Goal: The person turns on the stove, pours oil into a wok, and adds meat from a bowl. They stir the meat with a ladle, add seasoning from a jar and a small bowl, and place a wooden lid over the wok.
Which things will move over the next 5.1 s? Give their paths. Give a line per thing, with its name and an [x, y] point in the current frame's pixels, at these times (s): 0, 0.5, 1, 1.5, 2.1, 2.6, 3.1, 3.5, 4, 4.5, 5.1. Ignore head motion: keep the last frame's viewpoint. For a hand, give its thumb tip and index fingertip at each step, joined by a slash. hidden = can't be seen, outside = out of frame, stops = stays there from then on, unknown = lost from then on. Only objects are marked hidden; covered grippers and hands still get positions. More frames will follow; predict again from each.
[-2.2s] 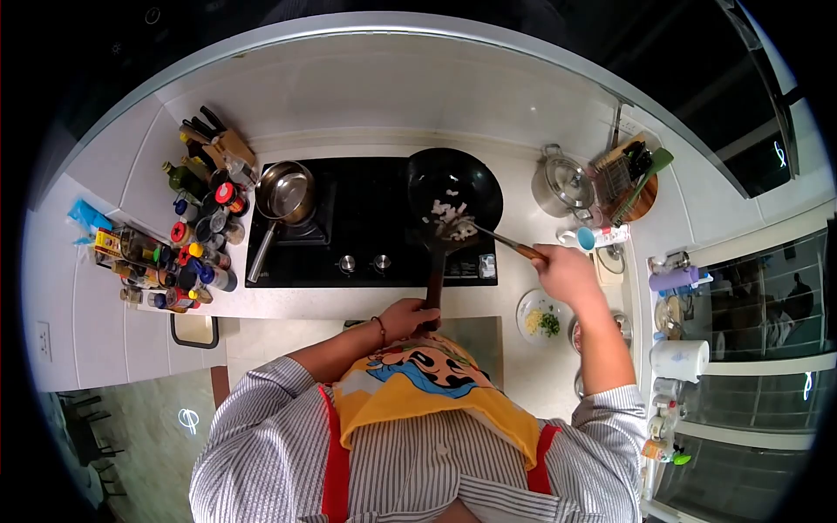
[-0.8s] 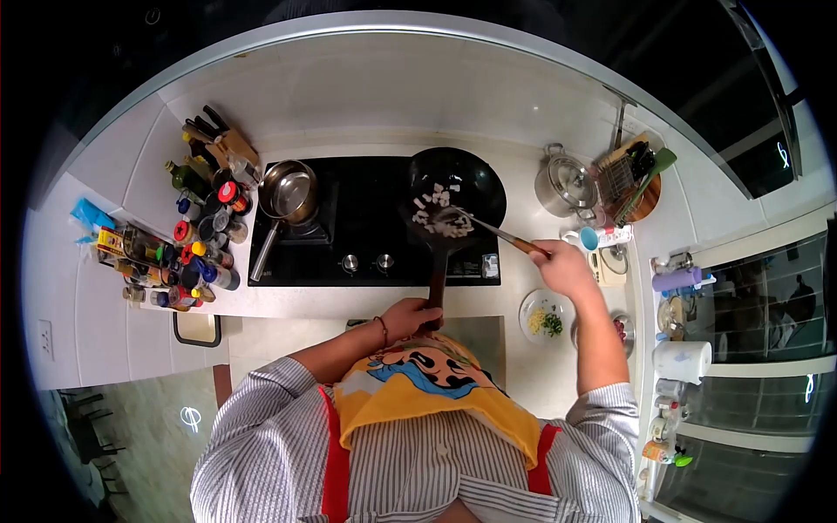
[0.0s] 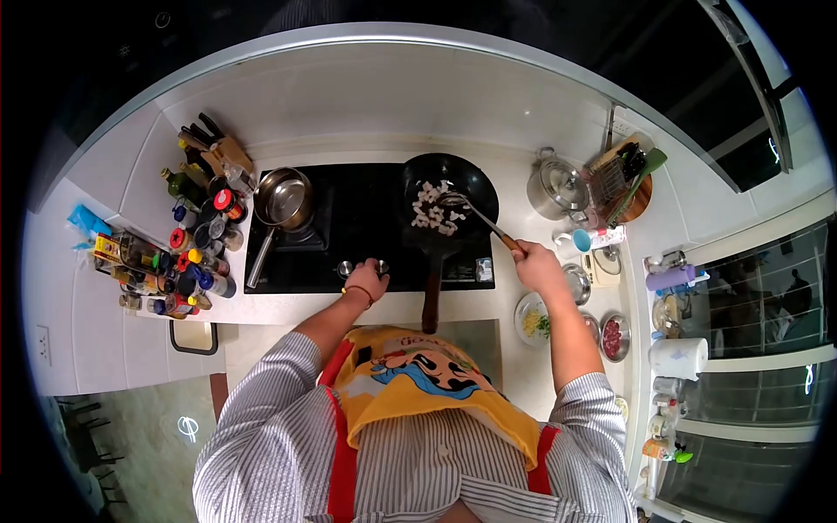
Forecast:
metal ladle with wooden handle: [487, 221] [483, 222] [474, 229] [470, 209] [482, 216] [493, 239] [472, 231] [480, 208] [495, 225] [486, 224] [471, 218]
left hand: [390, 277]/[380, 261] [388, 276]/[375, 265] [433, 313]/[437, 323] [433, 327]/[434, 327] stops
right hand: [519, 251]/[517, 245] [515, 252]/[513, 246] [515, 250]/[512, 244] [500, 240]/[500, 235] [516, 249]/[517, 244] [533, 257]/[535, 248] [515, 251]/[513, 246] [509, 243]/[509, 240] [529, 247]/[531, 241] [523, 247]/[520, 250] [482, 223]/[485, 218]

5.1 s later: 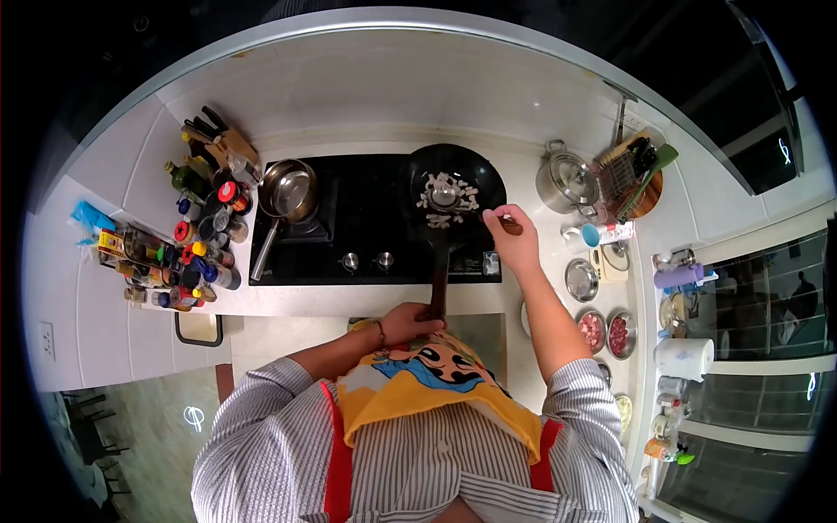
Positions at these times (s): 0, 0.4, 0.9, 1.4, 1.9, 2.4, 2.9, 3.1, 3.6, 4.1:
metal ladle with wooden handle: [479, 212] [497, 207] [489, 207] [506, 224] [541, 257] [517, 260] [511, 255] [516, 253] [509, 242] [531, 231]
black wok with wooden handle: [455, 196] [455, 195] [456, 197] [459, 198] [465, 198] [472, 200] [478, 186] stops
left hand: [441, 325]/[443, 321] [439, 324]/[440, 322] [440, 323]/[442, 323] [439, 321]/[446, 313] [460, 323]/[440, 292] [467, 312]/[466, 306] [484, 288]/[477, 295] [503, 284]/[503, 298] [499, 286]/[504, 288] [517, 292]/[520, 288]
right hand: [490, 217]/[493, 212] [511, 224]/[512, 217] [495, 245]/[492, 228] [527, 287]/[513, 267] [533, 316]/[537, 303] [515, 311]/[511, 303] [504, 318]/[501, 306] [508, 316]/[511, 295] [524, 311]/[523, 295] [668, 204]/[675, 210]

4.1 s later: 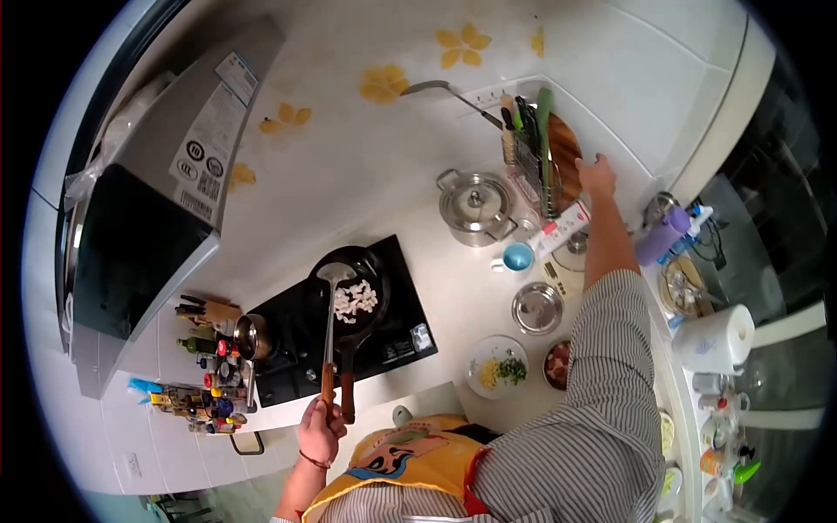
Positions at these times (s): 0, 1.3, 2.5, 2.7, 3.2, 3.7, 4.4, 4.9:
metal ladle with wooden handle: [328, 340] [292, 364] [303, 324] [305, 318] [316, 336] [320, 334] [354, 351] [355, 330]
round wooden lid: [562, 160] [535, 238] [292, 367] [290, 366] [301, 363] [300, 364] [313, 314] [319, 303]
left hand: [320, 402]/[332, 395] [309, 425]/[308, 404] [270, 449]/[283, 433] [277, 444]/[288, 421] [282, 420]/[294, 407] [261, 392]/[250, 372] [288, 330]/[286, 319] [298, 315]/[295, 304]
right hand: [581, 161]/[602, 159] [619, 267]/[611, 256] [278, 456]/[274, 441] [306, 397]/[305, 391] [315, 383]/[316, 392] [316, 385]/[319, 385] [382, 374]/[378, 366] [374, 349]/[374, 342]

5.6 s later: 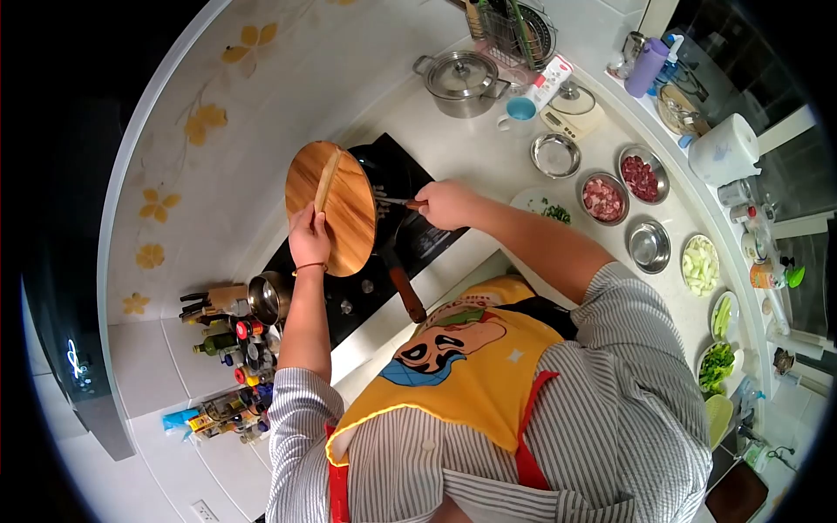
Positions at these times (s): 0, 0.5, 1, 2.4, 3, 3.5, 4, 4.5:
right hand: [426, 202]/[426, 202] [433, 201]/[436, 203] [444, 203]/[441, 199] [425, 212]/[423, 208] [424, 212]/[418, 209] [437, 207]/[435, 206] [446, 208]/[444, 204] [444, 204]/[440, 200]

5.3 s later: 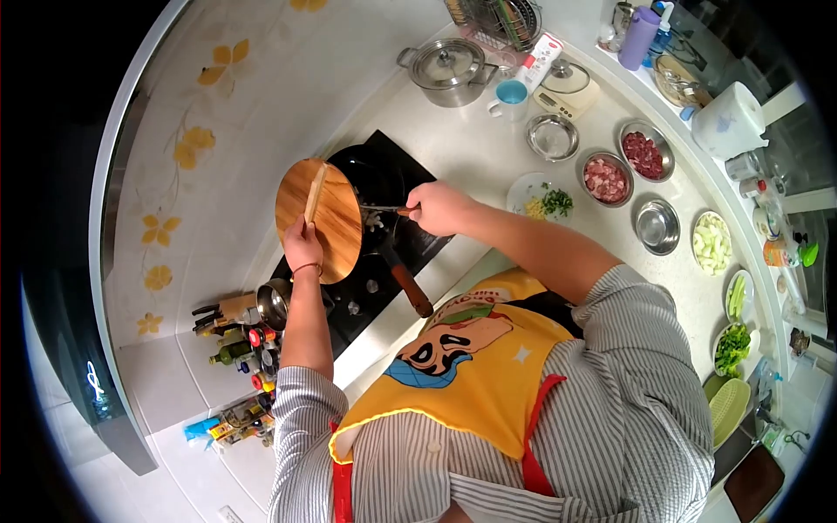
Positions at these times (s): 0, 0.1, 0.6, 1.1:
metal ladle with wooden handle: [379, 208] [381, 205] [396, 220] [390, 203]
right hand: [417, 214]/[418, 212] [422, 216]/[423, 214] [436, 236]/[434, 233] [440, 221]/[433, 217]

